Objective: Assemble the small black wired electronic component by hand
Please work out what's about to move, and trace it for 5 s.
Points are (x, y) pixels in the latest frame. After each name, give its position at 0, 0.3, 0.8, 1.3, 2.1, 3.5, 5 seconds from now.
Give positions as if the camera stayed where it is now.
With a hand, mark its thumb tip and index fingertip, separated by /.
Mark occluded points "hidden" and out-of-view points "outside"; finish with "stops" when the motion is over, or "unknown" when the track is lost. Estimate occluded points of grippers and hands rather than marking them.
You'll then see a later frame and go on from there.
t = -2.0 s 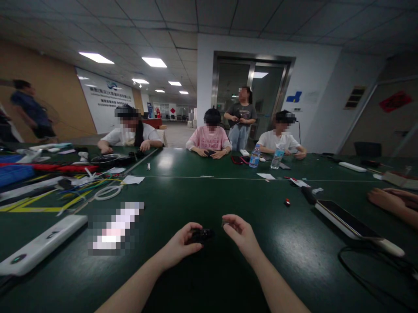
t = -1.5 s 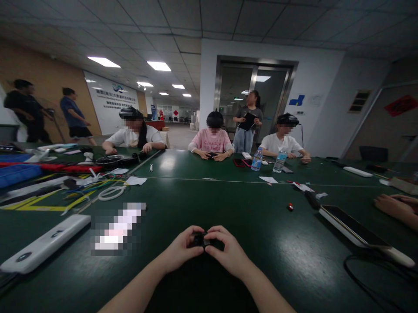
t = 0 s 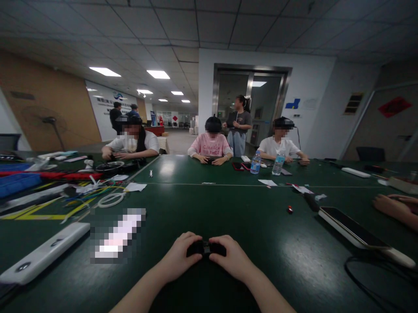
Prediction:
small metal-tipped insert: (206, 249) (206, 249) (207, 250) (206, 250) (207, 250) (208, 249) (233, 225)
right hand: (212, 258)/(209, 241) (212, 258)/(210, 236) (213, 257)/(210, 237) (213, 257)/(210, 237) (212, 258)/(210, 239) (208, 257)/(206, 248) (232, 227)/(230, 222)

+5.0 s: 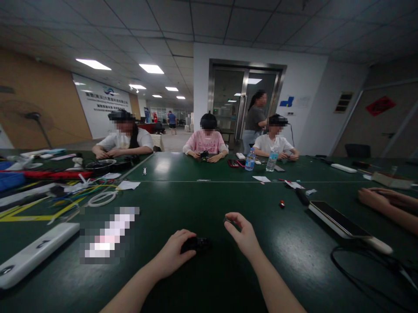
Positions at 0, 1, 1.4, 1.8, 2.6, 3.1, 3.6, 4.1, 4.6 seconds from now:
small metal-tipped insert: (227, 221) (229, 221) (227, 222) (221, 226) (215, 233) (208, 239) (201, 246) stops
right hand: (226, 222)/(224, 217) (228, 221)/(227, 217) (225, 224)/(224, 219) (220, 229)/(218, 224) (214, 236)/(213, 229) (208, 244)/(206, 235) (201, 253)/(199, 244) stops

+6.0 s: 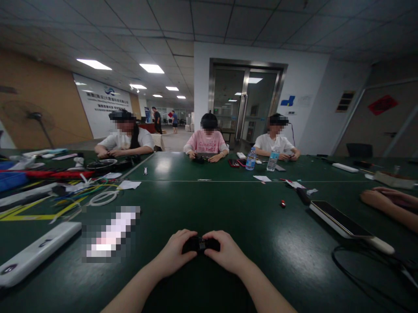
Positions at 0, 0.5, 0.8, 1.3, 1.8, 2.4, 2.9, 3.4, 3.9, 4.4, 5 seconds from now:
left hand: (194, 254)/(198, 235) (194, 255)/(198, 233) (194, 254)/(199, 236) (194, 253)/(199, 237) (195, 253)/(199, 236) (195, 254)/(199, 236) (146, 216)/(150, 201) (101, 229)/(118, 211) (102, 218)/(113, 199) (188, 262)/(192, 229) (196, 253)/(198, 237)

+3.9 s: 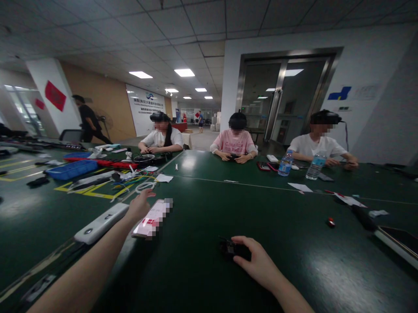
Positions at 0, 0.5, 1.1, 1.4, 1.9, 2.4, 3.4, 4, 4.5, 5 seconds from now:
black electronic component body: (234, 250) (229, 249) stops
small metal-tipped insert: (231, 249) (230, 249) (230, 247) (231, 248) (231, 249) (233, 245) (250, 236) (257, 234) (251, 238) (231, 248)
left hand: (145, 205)/(153, 190) (217, 264)/(221, 230) (224, 256)/(226, 240) stops
right hand: (237, 258)/(233, 239) (237, 260)/(232, 240) (231, 255)/(229, 243) (232, 256)/(230, 245) (231, 257)/(230, 247) (233, 252)/(232, 244) (249, 239)/(248, 231) (256, 236)/(254, 231) (250, 242)/(248, 234) (231, 255)/(229, 246)

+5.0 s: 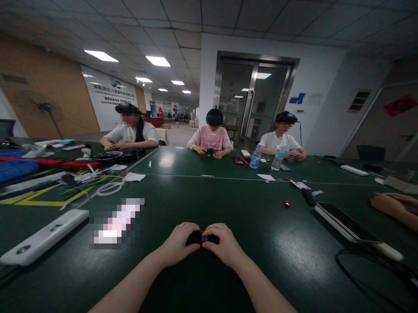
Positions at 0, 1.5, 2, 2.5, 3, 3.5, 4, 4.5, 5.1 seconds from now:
small metal-tipped insert: (204, 238) (204, 237) (203, 239) (203, 238) (203, 237) (203, 238) (203, 239) (206, 233) (218, 225)
right hand: (204, 245)/(202, 237) (208, 245)/(203, 232) (207, 245)/(201, 233) (207, 244)/(201, 234) (207, 244)/(201, 233) (206, 245)/(201, 233) (203, 246)/(201, 235) (206, 239)/(204, 232) (217, 228)/(216, 220)

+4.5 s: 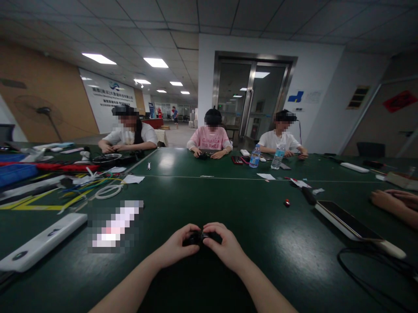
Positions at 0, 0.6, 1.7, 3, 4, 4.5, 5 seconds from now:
small metal-tipped insert: (205, 235) (217, 226) (224, 222) (225, 222) (205, 236) (204, 241) (203, 243)
right hand: (205, 240)/(203, 233) (216, 230)/(215, 221) (223, 225)/(221, 217) (224, 225)/(222, 217) (205, 241)/(203, 234) (205, 246)/(201, 239) (205, 250)/(201, 243)

